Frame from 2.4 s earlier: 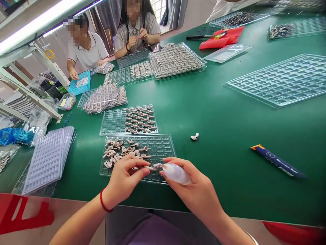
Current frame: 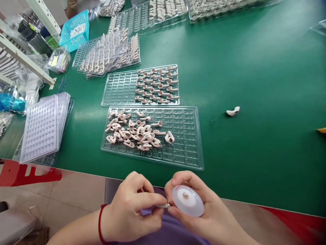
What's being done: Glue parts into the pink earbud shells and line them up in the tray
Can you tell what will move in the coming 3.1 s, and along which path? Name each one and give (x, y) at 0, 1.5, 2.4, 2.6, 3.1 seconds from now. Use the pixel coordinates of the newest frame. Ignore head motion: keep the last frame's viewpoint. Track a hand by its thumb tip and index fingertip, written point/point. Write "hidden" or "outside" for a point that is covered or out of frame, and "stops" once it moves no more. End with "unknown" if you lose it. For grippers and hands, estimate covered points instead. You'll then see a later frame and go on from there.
translucent glue bottle: (188, 201) (189, 205) (171, 216) (162, 211) (161, 209)
pink earbud shell: (162, 206) (141, 174) (147, 197) (145, 191) (145, 190)
left hand: (157, 203)/(167, 206) (138, 175)/(143, 173) (151, 199)/(154, 200) (150, 193)/(151, 196) (151, 192)/(151, 198)
right hand: (168, 202)/(174, 189) (183, 204)/(176, 188) (171, 202)/(162, 201) (169, 197)/(156, 199) (168, 197)/(155, 197)

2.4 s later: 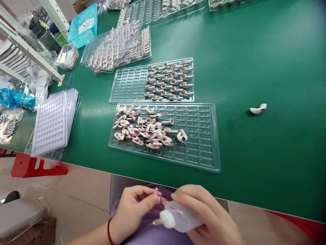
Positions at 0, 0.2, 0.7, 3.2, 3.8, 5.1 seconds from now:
translucent glue bottle: (182, 216) (173, 211) (171, 208) (235, 173) (193, 184) (190, 196)
pink earbud shell: (157, 195) (155, 189) (154, 188) (143, 69) stops
pink earbud shell: hidden hidden hidden (148, 111) (147, 172) (165, 198)
left hand: (160, 197)/(163, 198) (159, 192)/(160, 195) (160, 190)/(159, 196) (150, 109)/(145, 115) (148, 177)/(146, 176) (161, 198)/(173, 200)
right hand: (182, 202)/(173, 200) (180, 197)/(166, 198) (178, 197)/(165, 196) (215, 169)/(222, 161) (181, 187)/(185, 169) (172, 196)/(176, 176)

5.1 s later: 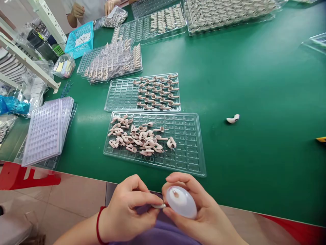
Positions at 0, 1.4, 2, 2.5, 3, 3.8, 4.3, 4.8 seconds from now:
translucent glue bottle: (181, 202) (189, 211) (188, 212) (201, 213) (168, 223) (166, 219) (190, 159) (186, 155)
pink earbud shell: (159, 206) (143, 181) (143, 181) (144, 185) (150, 198) (151, 196) (147, 189) (140, 154)
pink earbud shell: (173, 142) (173, 142) (173, 142) (173, 142) (173, 142) (173, 142) (172, 141) (167, 146)
left hand: (155, 206)/(166, 207) (140, 182)/(145, 179) (140, 181)/(145, 179) (141, 188)/(147, 184) (155, 200)/(156, 203) (156, 196)/(158, 202) (152, 197)/(148, 194) (139, 152)/(143, 153)
right hand: (165, 203)/(168, 183) (187, 211)/(179, 192) (187, 212)/(179, 193) (194, 213)/(188, 191) (173, 210)/(160, 205) (170, 204)/(158, 202) (178, 157)/(176, 149) (179, 152)/(175, 145)

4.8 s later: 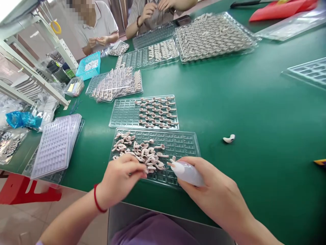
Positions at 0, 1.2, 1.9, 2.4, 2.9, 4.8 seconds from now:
translucent glue bottle: (188, 174) (197, 167) (203, 194) (192, 214) (200, 227) hidden
pink earbud shell: (145, 171) (134, 100) (139, 108) stops
pink earbud shell: (170, 163) (175, 159) (172, 179) (158, 205) (166, 223) (151, 197)
left hand: (144, 169)/(147, 170) (135, 101)/(136, 103) (181, 191)/(175, 184) (159, 210)/(163, 209) (170, 228)/(177, 228) (146, 197)/(152, 193)
right hand: (182, 170)/(178, 163) (184, 166)/(183, 158) (178, 188)/(186, 180) (175, 214)/(178, 200) (173, 224)/(178, 214) unknown

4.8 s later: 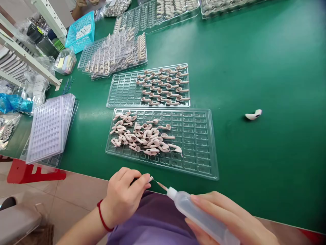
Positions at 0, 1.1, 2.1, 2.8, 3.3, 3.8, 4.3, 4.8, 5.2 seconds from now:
translucent glue bottle: hidden (212, 214) (172, 223) (180, 219) (188, 154) (210, 162) (214, 164) (223, 163) (203, 183)
pink earbud shell: (149, 180) (150, 189) (155, 199) (154, 201) (147, 197) (131, 112) (133, 86) (137, 89) (137, 89)
pink earbud shell: (175, 148) (175, 148) (175, 148) (175, 148) (169, 149) (184, 155) (187, 154) (193, 165) (169, 188)
left hand: (144, 180)/(150, 176) (145, 191)/(152, 183) (160, 200)/(163, 210) (160, 206)/(161, 209) (148, 200)/(149, 196) (131, 113)/(135, 112) (131, 87)/(136, 88) (163, 128)/(171, 126) (179, 196)/(171, 185)

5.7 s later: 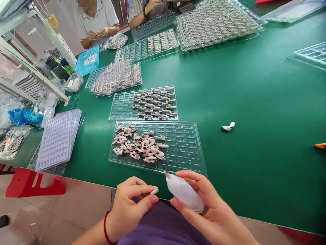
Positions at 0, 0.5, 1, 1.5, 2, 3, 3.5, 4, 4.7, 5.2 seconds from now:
translucent glue bottle: (185, 193) (187, 204) (188, 209) (194, 202) (199, 218) (198, 217) (194, 228) (170, 224) (168, 222) (195, 182)
pink earbud shell: (154, 192) (160, 201) (166, 212) (149, 188) (149, 186) (150, 185) (156, 209) (155, 203) (156, 202) (147, 193)
left hand: (158, 197)/(158, 191) (158, 201)/(163, 199) (167, 214)/(171, 212) (150, 190)/(152, 186) (148, 187)/(151, 184) (149, 187)/(152, 183) (157, 212)/(163, 205) (160, 205)/(164, 216) (160, 203)/(161, 213) (153, 199)/(151, 196)
right hand: (174, 195)/(175, 177) (172, 206)/(173, 188) (169, 214)/(175, 197) (186, 206)/(187, 189) (191, 216)/(184, 195) (193, 214)/(182, 195) (184, 218)/(178, 203) (177, 213)/(164, 211) (174, 210)/(162, 208) (189, 180)/(186, 171)

